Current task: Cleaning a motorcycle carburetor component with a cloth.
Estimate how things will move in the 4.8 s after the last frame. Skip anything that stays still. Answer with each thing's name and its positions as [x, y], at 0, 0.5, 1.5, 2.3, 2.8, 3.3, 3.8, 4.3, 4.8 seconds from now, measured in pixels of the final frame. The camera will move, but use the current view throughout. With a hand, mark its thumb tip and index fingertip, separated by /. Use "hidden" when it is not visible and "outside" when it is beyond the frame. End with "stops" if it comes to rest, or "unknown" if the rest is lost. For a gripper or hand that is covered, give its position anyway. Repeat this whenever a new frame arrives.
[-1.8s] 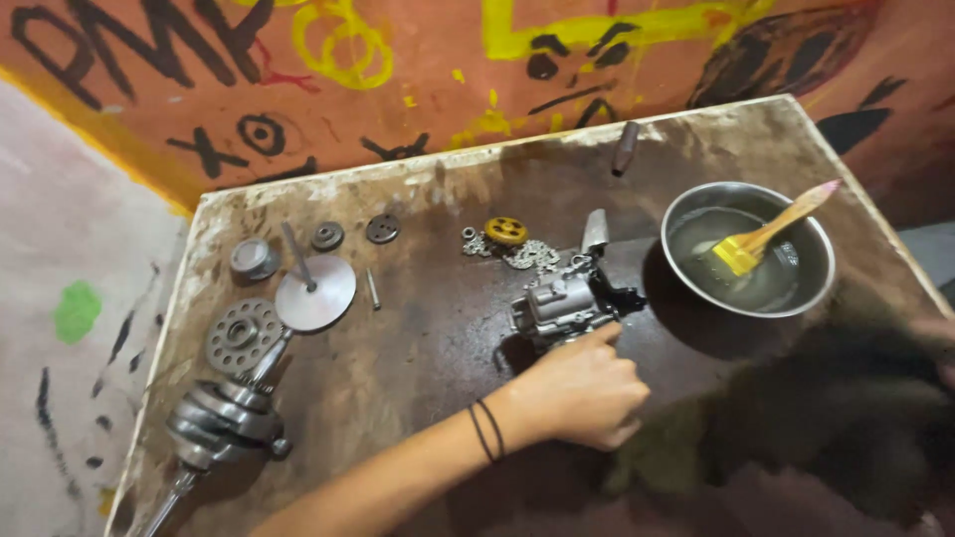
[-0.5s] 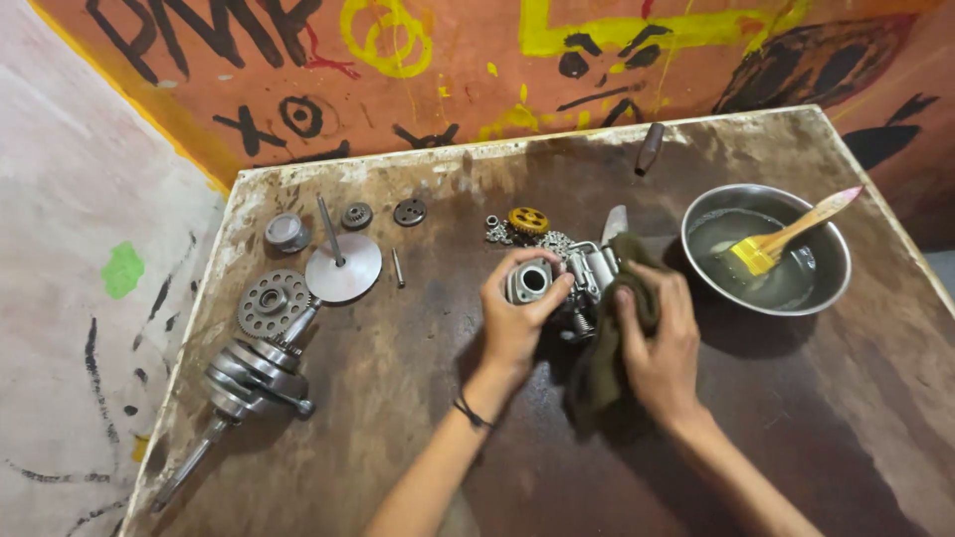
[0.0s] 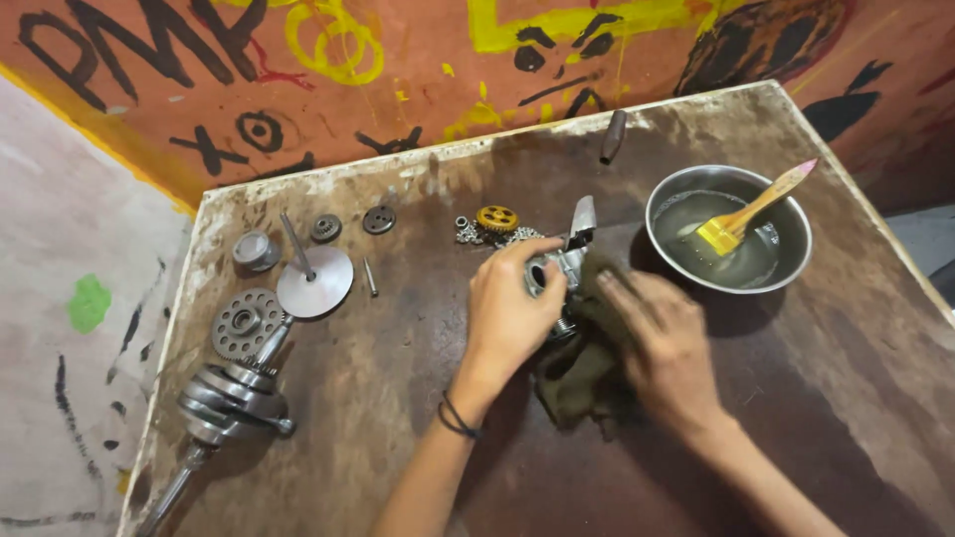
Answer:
silver metal carburetor: [561, 283] [540, 298] [508, 298] [509, 281] [506, 283] [501, 322] [547, 385] [534, 384] [523, 382]
olive green cloth: [594, 355] [572, 356] [580, 342] [561, 341] [568, 361] [571, 339] [602, 350] [663, 376] [620, 436]
left hand: [554, 265]/[554, 244] [540, 276]/[540, 265] [485, 280]/[483, 257] [461, 289]/[459, 287] [460, 297]/[453, 289] [470, 349]/[460, 305] [506, 357]/[510, 337] [490, 385]/[501, 343] [477, 385]/[493, 346]
right hand: [632, 338]/[610, 277] [591, 337]/[563, 290] [614, 321]/[618, 284] [547, 316]/[554, 283] [580, 348]/[577, 317] [551, 341]/[547, 284] [602, 294]/[587, 301] [690, 335]/[652, 309] [604, 430]/[572, 376]

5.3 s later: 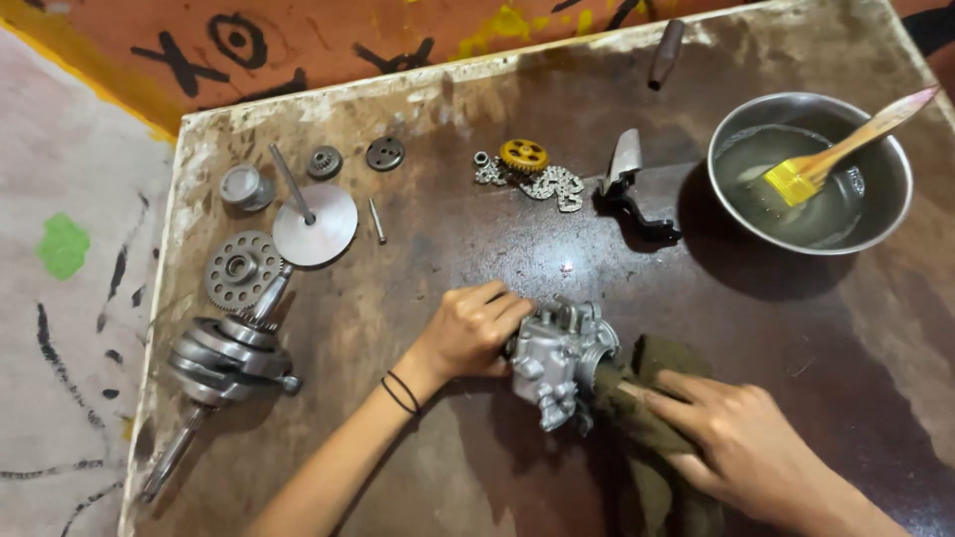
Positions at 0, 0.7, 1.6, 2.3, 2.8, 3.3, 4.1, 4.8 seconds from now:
silver metal carburetor: [558, 361] [555, 354] [555, 370] [560, 370] [553, 368] [564, 434] [558, 391] [547, 397]
olive green cloth: [664, 425] [630, 438] [653, 446] [637, 436] [731, 445] [706, 435] [644, 413] [643, 395]
left hand: [510, 346]/[524, 313] [509, 343]/[528, 309] [506, 348]/[525, 317] [517, 346]/[527, 312] [514, 347]/[524, 314] [540, 378]/[547, 351] [543, 385]/[534, 358] [539, 375]/[529, 351]
right hand: [658, 449]/[624, 399] [650, 464]/[620, 387] [665, 450]/[636, 415] [624, 443]/[607, 383] [804, 404]/[751, 384] unknown

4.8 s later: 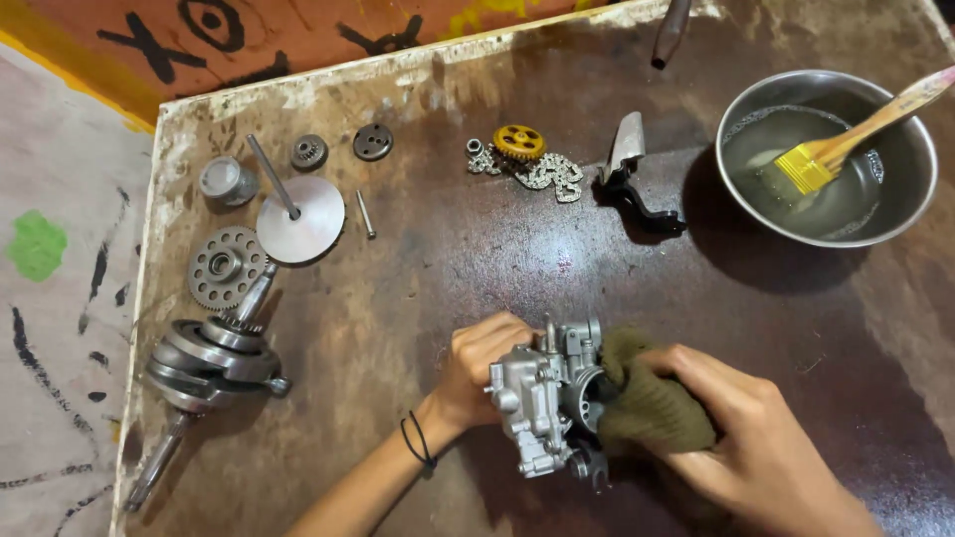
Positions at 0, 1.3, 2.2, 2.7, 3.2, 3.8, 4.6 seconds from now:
silver metal carburetor: [548, 400] [563, 377] [531, 359] [527, 350] [531, 338] [548, 337] [576, 347]
olive green cloth: [649, 400] [677, 406] [656, 430] [610, 459] [594, 442] [566, 478] [616, 445]
left hand: [539, 377]/[528, 352] [520, 341]/[533, 310] [506, 334]/[530, 284] [519, 340]/[548, 324] [531, 309]/[560, 299] [542, 304]/[562, 290] [602, 315]/[596, 303]
right hand: [653, 434]/[646, 374] [662, 348]/[642, 337] [607, 503]/[559, 412] [619, 478]/[588, 424] [611, 477]/[584, 374] [592, 455]/[584, 363] [650, 405]/[647, 321]

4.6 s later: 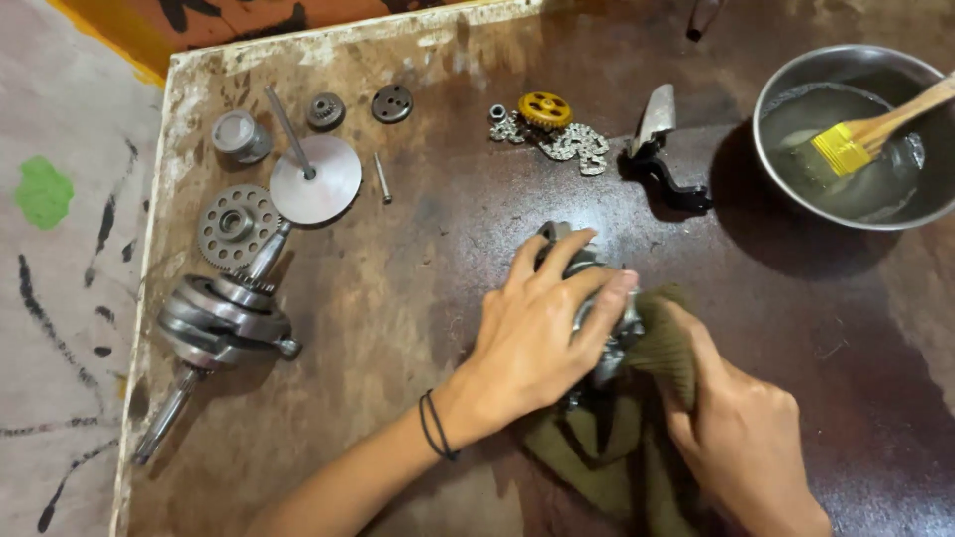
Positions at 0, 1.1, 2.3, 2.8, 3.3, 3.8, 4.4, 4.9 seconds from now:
silver metal carburetor: [594, 325] [563, 356] [552, 347] [567, 353] [559, 351] [573, 354] [588, 368] [579, 343]
olive green cloth: [627, 425] [624, 372] [589, 408] [629, 398] [622, 393] [637, 408] [741, 354] [657, 412]
left hand: [625, 293]/[615, 282] [566, 235]/[578, 263] [546, 246]/[567, 272] [560, 246]/[576, 272] [556, 244]/[573, 269] [558, 249]/[574, 274] [552, 256]/[570, 276] [562, 253]/[577, 276]
right hand: [663, 387]/[665, 303] [679, 341]/[651, 274] [601, 434]/[604, 340] [659, 366]/[651, 334] [673, 329]/[657, 315] [672, 413]/[659, 364] [770, 298]/[741, 299] [622, 416]/[615, 362]

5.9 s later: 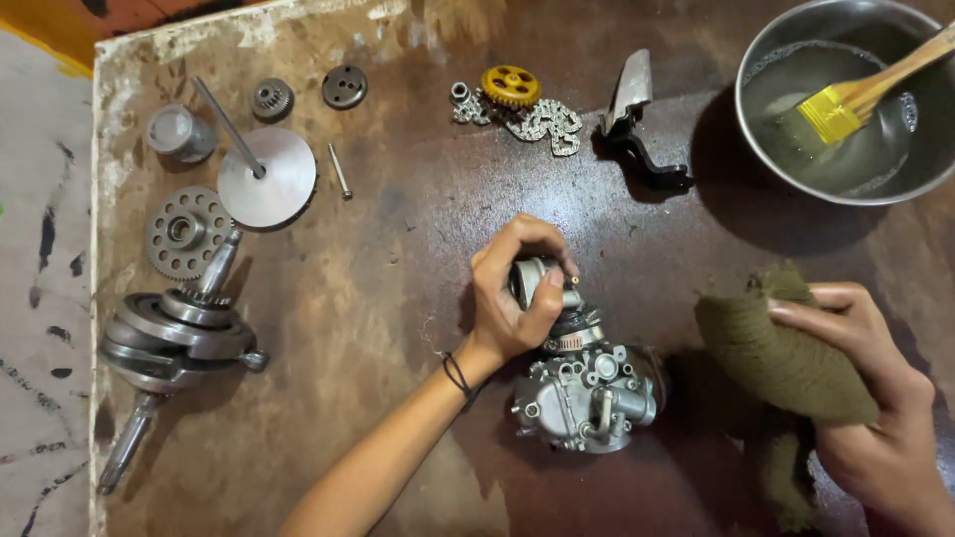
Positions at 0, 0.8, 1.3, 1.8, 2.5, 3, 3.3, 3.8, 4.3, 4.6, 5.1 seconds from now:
silver metal carburetor: [579, 373] [560, 372] [575, 385] [562, 383] [568, 391] [567, 385] [575, 384] [564, 389] [558, 386] [553, 386] [554, 379]
olive green cloth: [776, 365] [680, 388] [790, 333] [666, 396] [671, 393] [669, 392] [757, 359] [658, 385] [647, 392] [638, 382] [629, 391]
left hand: [560, 273]/[556, 255] [586, 292]/[571, 230] [599, 312]/[608, 250] [601, 306]/[611, 252] [612, 312]/[613, 258] [607, 308]/[607, 256] stops
right hand: [805, 383]/[784, 313] [704, 446]/[649, 396] [732, 405]/[702, 344] [676, 463]/[628, 407] [681, 451]/[640, 406] [701, 434]/[659, 388] [777, 381]/[741, 336] [670, 426]/[631, 383] [619, 478]/[567, 427] [636, 463]/[593, 413] [654, 447]/[609, 422]

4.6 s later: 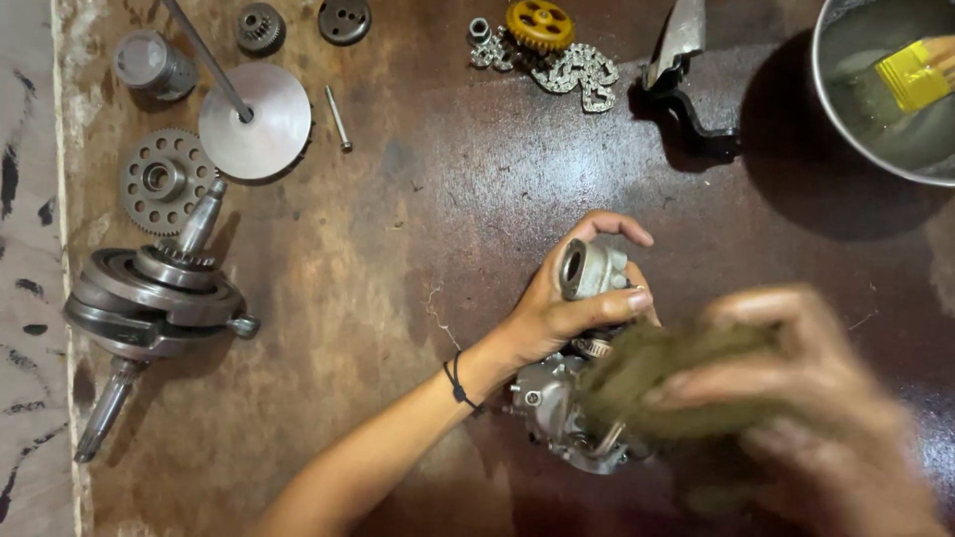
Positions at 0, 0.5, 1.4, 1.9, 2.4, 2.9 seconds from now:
silver metal carburetor: [576, 379] [578, 372] [601, 381] [590, 383] [599, 388] [589, 379]
olive green cloth: [679, 388] [663, 393] [720, 358] [662, 331] [736, 348] [711, 356]
left hand: [640, 298]/[642, 239] [641, 303]/[647, 239] [614, 268]/[646, 242] [581, 222]/[639, 243] [586, 222]/[639, 258] [580, 214]/[642, 253]
right hand: [668, 474]/[627, 421] [688, 457]/[639, 425] [732, 380]/[710, 344] [647, 379]/[634, 333] [771, 342]/[763, 319] [828, 490]/[814, 464]

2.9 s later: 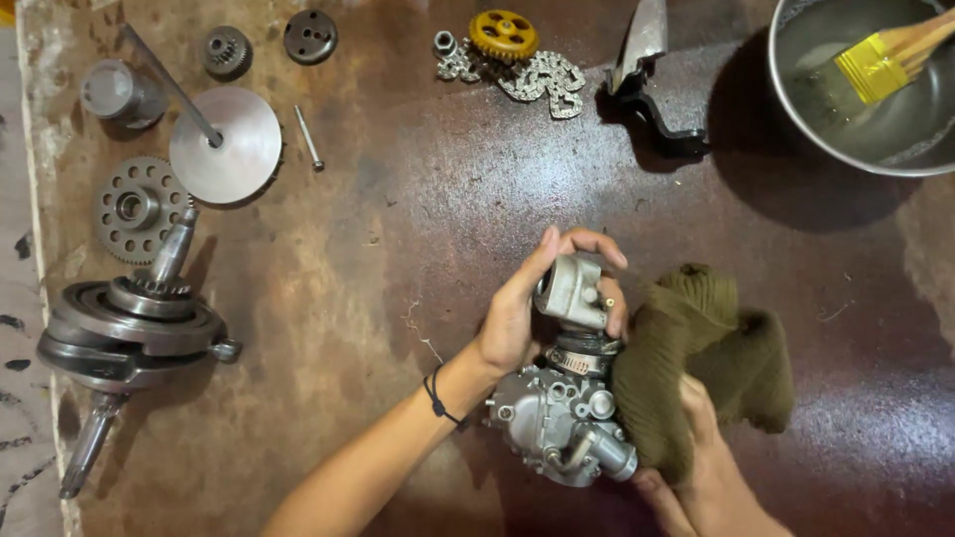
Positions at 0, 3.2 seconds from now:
silver metal carburetor: [570, 391] outside
olive green cloth: [694, 358] [702, 437]
left hand: [551, 227]/[614, 261] outside
right hand: [816, 486]/[801, 459] [694, 454]/[678, 438]

